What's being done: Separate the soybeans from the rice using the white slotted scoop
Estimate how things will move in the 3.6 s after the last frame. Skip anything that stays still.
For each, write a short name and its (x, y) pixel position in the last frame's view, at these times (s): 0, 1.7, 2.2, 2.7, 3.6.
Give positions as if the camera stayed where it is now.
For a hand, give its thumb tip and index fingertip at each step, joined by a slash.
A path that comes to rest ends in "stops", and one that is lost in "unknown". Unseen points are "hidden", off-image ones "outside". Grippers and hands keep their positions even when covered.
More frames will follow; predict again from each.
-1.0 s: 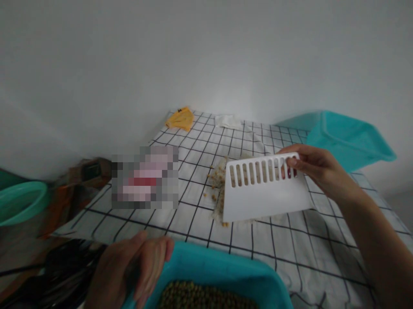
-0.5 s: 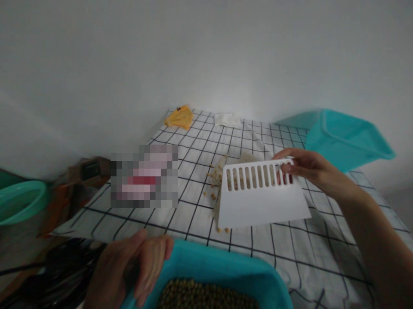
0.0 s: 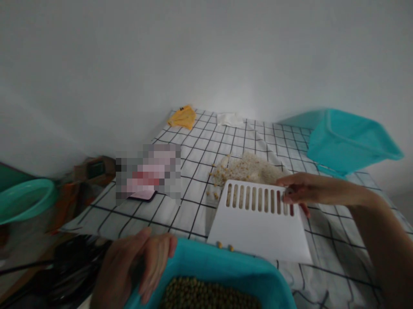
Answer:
white slotted scoop: (260, 220) (254, 193) (249, 192) (245, 204) (240, 205)
right hand: (283, 204)/(280, 206) (275, 184)/(276, 185) (269, 188)/(274, 188) (266, 193)/(268, 197) (263, 195)/(263, 199)

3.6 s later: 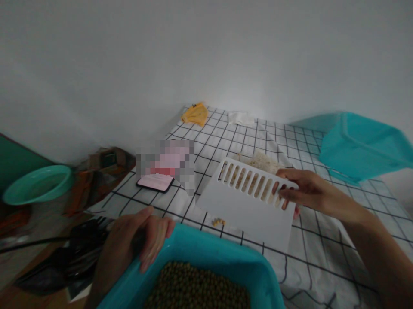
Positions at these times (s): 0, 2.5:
white slotted scoop: (251, 202) (268, 176)
right hand: (276, 193)/(274, 198) (294, 155)/(290, 163)

